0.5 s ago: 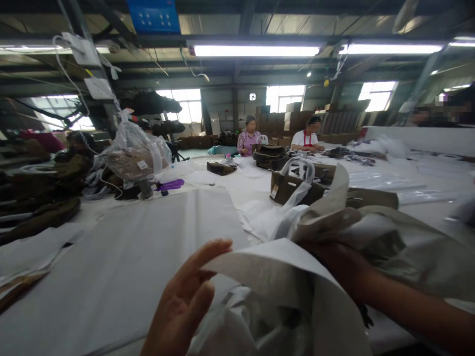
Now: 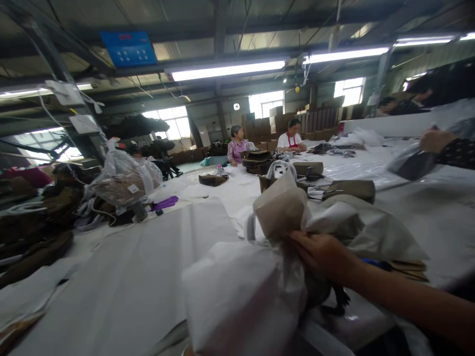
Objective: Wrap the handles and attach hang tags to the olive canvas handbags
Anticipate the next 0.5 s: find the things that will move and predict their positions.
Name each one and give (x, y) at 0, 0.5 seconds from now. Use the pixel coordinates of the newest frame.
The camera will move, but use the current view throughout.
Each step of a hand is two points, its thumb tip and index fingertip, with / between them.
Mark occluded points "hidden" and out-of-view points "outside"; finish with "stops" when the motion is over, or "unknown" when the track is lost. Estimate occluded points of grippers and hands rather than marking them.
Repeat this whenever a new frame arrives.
crumpled stuffing paper: (282, 257) (272, 245)
right hand: (298, 245)/(282, 237) (282, 293)/(253, 258)

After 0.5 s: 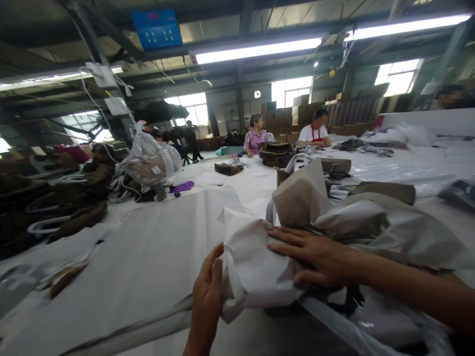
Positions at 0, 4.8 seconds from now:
olive canvas handbag with wrapped handles: (319, 302) (278, 293)
left hand: (222, 260)/(226, 252) (261, 245)/(256, 257)

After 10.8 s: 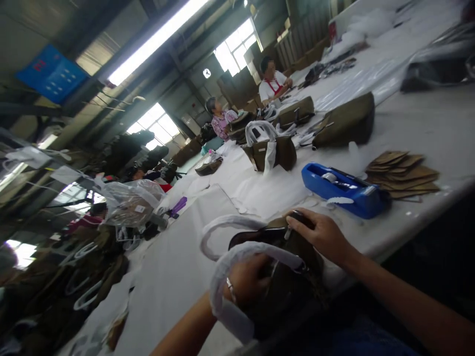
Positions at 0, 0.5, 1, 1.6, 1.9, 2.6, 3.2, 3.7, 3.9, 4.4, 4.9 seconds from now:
olive canvas handbag with wrapped handles: (278, 282) (275, 300) (271, 297) (271, 283) (265, 277) (260, 296) (269, 322) (272, 340) (274, 339) (266, 310) (267, 277)
right hand: (288, 220)/(284, 220) (286, 228)/(287, 228) (290, 223)/(291, 223) (304, 207)/(307, 212) (302, 208)/(304, 209) (303, 257)/(306, 231) (275, 263)/(281, 272) (275, 285)/(269, 272) (278, 278)/(265, 271) (288, 271)/(277, 250) (310, 209)/(308, 208)

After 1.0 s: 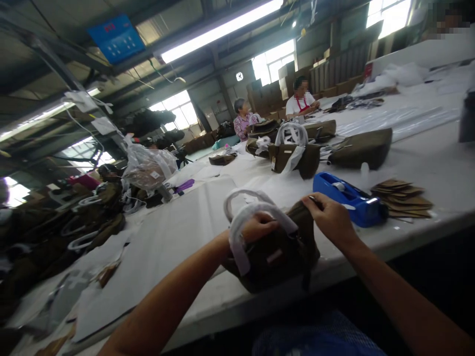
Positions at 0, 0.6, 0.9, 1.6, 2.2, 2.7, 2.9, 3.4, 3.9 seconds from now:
olive canvas handbag with wrapped handles: (275, 252) (277, 241) (272, 238) (273, 238) (278, 254) (284, 255) (285, 255) (278, 244) (281, 227)
right hand: (304, 200)/(302, 204) (316, 194)/(316, 201) (315, 194)/(314, 199) (311, 222)/(318, 203) (293, 214)/(292, 227) (292, 225)/(288, 216) (296, 218)/(290, 209) (298, 228)/(292, 212) (315, 207)/(314, 206)

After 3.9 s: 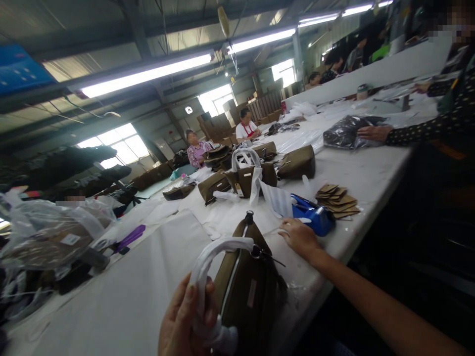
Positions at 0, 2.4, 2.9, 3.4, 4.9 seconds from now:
olive canvas handbag with wrapped handles: (249, 292) hidden hidden (220, 305) outside
white serrated handle wrap strip: hidden hidden (215, 223) (258, 245) (250, 250)
right hand: (281, 230)/(280, 229) (221, 240)/(221, 236) (215, 226)/(216, 226) (265, 257)/(264, 255) (247, 287)/(234, 271)

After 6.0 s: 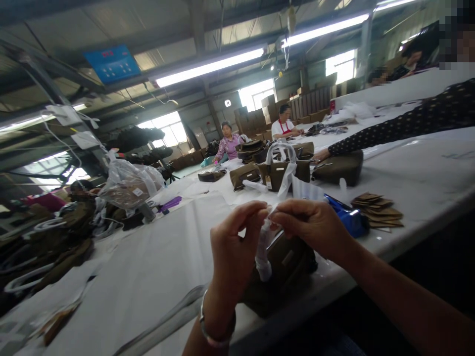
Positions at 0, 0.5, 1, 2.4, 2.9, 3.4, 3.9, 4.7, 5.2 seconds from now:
olive canvas handbag with wrapped handles: (281, 272) (277, 274) (284, 264) (264, 251) (261, 250) (260, 248) (264, 246) (268, 250) (268, 250)
white serrated handle wrap strip: (269, 214) (267, 220) (279, 218) (264, 233) stops
left hand: (265, 214)/(267, 209) (259, 211)/(252, 199) (267, 221)/(256, 201) (278, 273)/(290, 265) (280, 268)/(291, 262) (280, 270)/(291, 263) (287, 268)/(297, 260) (327, 299)/(336, 302) (310, 270)/(318, 264)
right hand: (269, 217)/(271, 224) (281, 223)/(272, 227) (298, 218)/(296, 201) (320, 230)/(316, 224) (318, 227)/(315, 227) (312, 233)/(307, 237) (326, 256)/(320, 260) (345, 300)/(328, 291) (321, 275)/(311, 274)

